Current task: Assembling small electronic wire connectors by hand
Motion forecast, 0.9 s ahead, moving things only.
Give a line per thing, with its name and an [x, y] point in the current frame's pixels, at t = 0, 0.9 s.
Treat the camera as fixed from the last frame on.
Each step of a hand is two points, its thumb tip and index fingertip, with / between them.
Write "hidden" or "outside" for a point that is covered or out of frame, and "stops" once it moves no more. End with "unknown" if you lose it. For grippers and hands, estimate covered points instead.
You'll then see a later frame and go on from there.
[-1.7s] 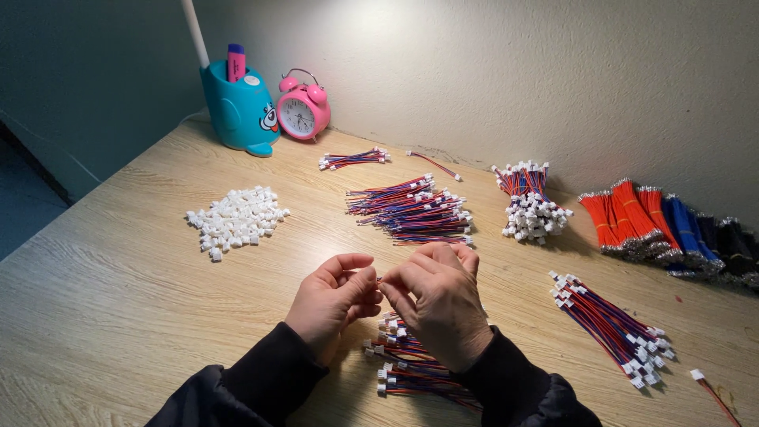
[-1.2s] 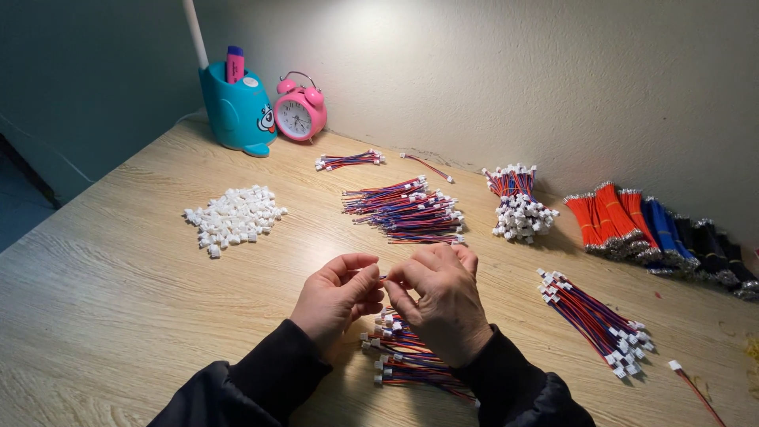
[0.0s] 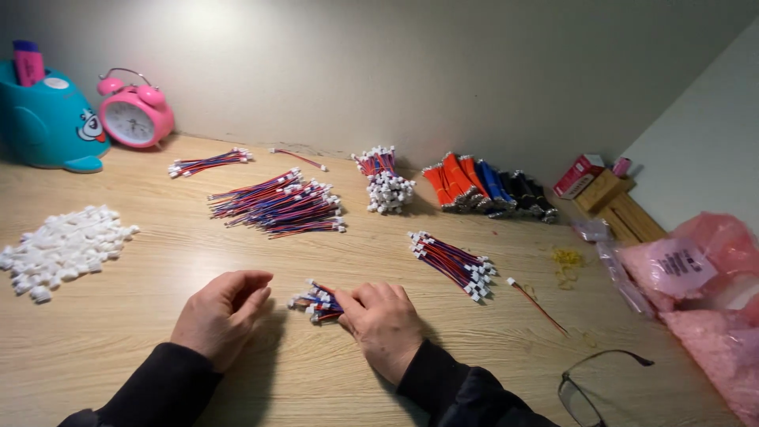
right hand: [336, 321]/[332, 291] [327, 232]/[326, 207]

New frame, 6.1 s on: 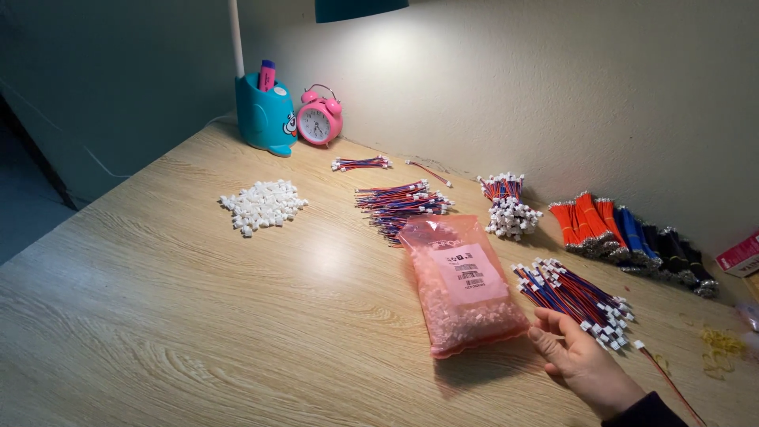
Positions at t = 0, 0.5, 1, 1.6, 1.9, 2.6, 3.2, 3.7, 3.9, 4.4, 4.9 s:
pink plastic bag of connectors: [460, 285] [462, 287] [458, 288] [444, 288] [430, 291] [413, 283] [408, 268] [408, 265] [409, 266] [413, 260] [417, 259]
right hand: [533, 330]/[530, 315] [519, 292]/[520, 279] [480, 271]/[480, 277] [477, 260]/[474, 261] [475, 258]/[477, 251] [440, 282]/[446, 262] [443, 267]/[455, 244] [443, 265]/[453, 240] [445, 267]/[457, 238] [448, 264]/[461, 237] [454, 262]/[464, 230]

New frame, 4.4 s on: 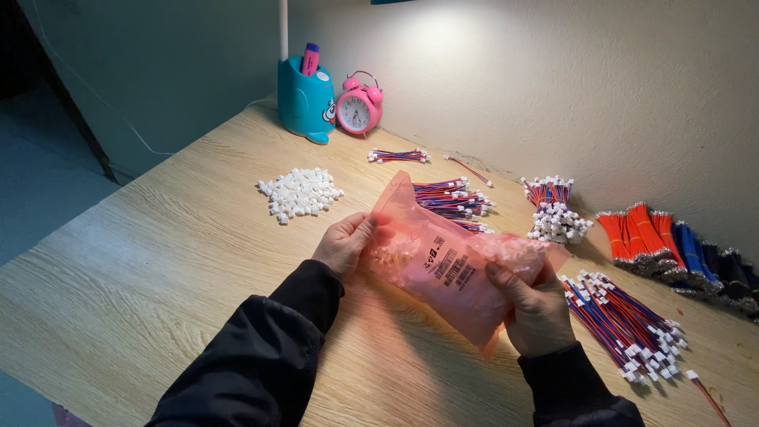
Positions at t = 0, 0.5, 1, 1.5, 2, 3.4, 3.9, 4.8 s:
pink plastic bag of connectors: [453, 263] [459, 263] [455, 265] [460, 264] [458, 263] [464, 262] [464, 263] [482, 254]
left hand: [377, 217]/[390, 219] [383, 229]/[389, 233] [383, 227]/[387, 232] [387, 224]/[387, 230] [387, 225]/[388, 228] [389, 233]/[389, 242] [391, 229]/[390, 238] [412, 203]/[416, 207]
right hand: [492, 271]/[507, 244] [500, 270]/[512, 237] [492, 270]/[502, 236] [489, 263]/[510, 234] [487, 266]/[508, 235] [492, 262]/[517, 231] [495, 262]/[519, 232] [527, 265]/[543, 247]

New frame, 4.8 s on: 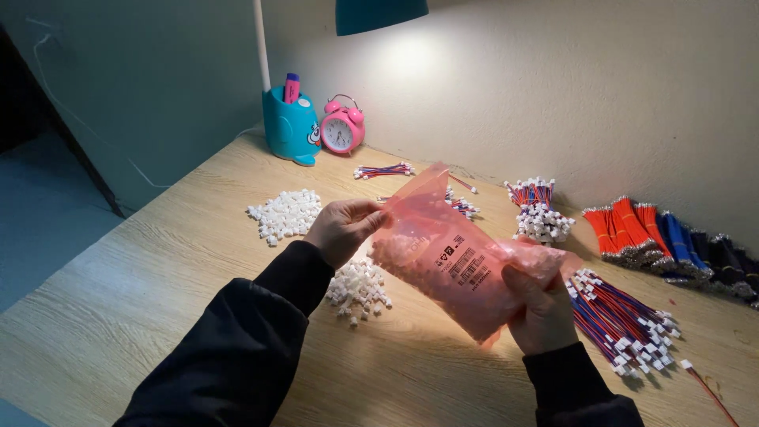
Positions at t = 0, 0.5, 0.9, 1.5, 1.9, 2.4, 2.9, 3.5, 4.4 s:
pink plastic bag of connectors: [460, 259] [511, 257] [524, 268] [531, 242] [494, 240] [456, 263] [455, 261] [459, 258] [478, 253]
left hand: [390, 215]/[395, 218] [482, 199]/[477, 201] [525, 204]/[514, 208] [536, 160]/[536, 167] [435, 178]/[438, 180] [371, 248]/[374, 248] [370, 248]/[373, 247] [371, 245]/[376, 243] [407, 213]/[409, 211]
right hand: [504, 266]/[519, 247] [544, 302]/[539, 268] [554, 327]/[566, 291] [514, 321]/[475, 306] [504, 290]/[497, 264] [473, 292]/[472, 262] [475, 290]/[475, 260] [478, 287]/[481, 262] [502, 284]/[502, 272]

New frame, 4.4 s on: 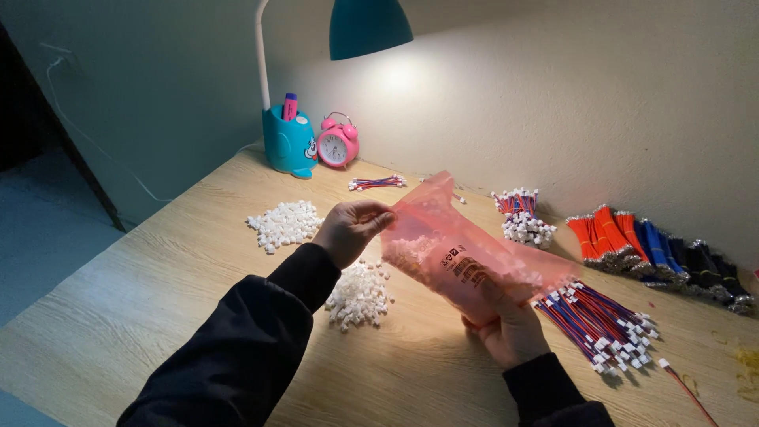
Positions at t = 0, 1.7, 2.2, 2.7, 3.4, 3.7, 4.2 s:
pink plastic bag of connectors: [463, 255] outside hidden hidden hidden hidden hidden
bunch of wires with connectors on one end: hidden [581, 240] [581, 240] [581, 240] [428, 257] [445, 276] [448, 273]
heap of small white connector housings: [358, 294] [358, 294] [358, 294] [340, 270] [342, 287] [355, 290] [355, 290]
right hand: [485, 283]/[486, 273] outside outside [578, 229]/[579, 191] [438, 259]/[439, 243] [485, 265]/[482, 257] [479, 310]/[486, 309]

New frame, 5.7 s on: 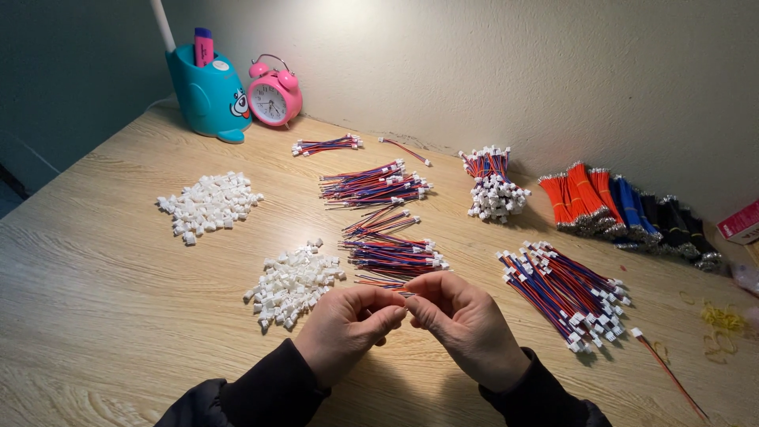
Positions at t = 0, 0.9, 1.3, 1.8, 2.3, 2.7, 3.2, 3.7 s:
single red and blue wire lead: [403, 295] [389, 310] [392, 304] [392, 301] [392, 304] [390, 312] [387, 320] [388, 323]
left hand: [403, 310]/[406, 311] [378, 310]/[377, 321] [381, 302]/[381, 307] [382, 300]/[382, 305] [386, 304]/[385, 309] [384, 302]/[383, 310] [383, 311]/[379, 319] [382, 312]/[379, 325]
right hand: [408, 303]/[404, 291] [396, 315]/[395, 299] [404, 309]/[406, 320] [403, 304]/[402, 312] [398, 309]/[397, 310] [397, 310]/[401, 324] [392, 319]/[398, 332] [393, 320]/[401, 334]

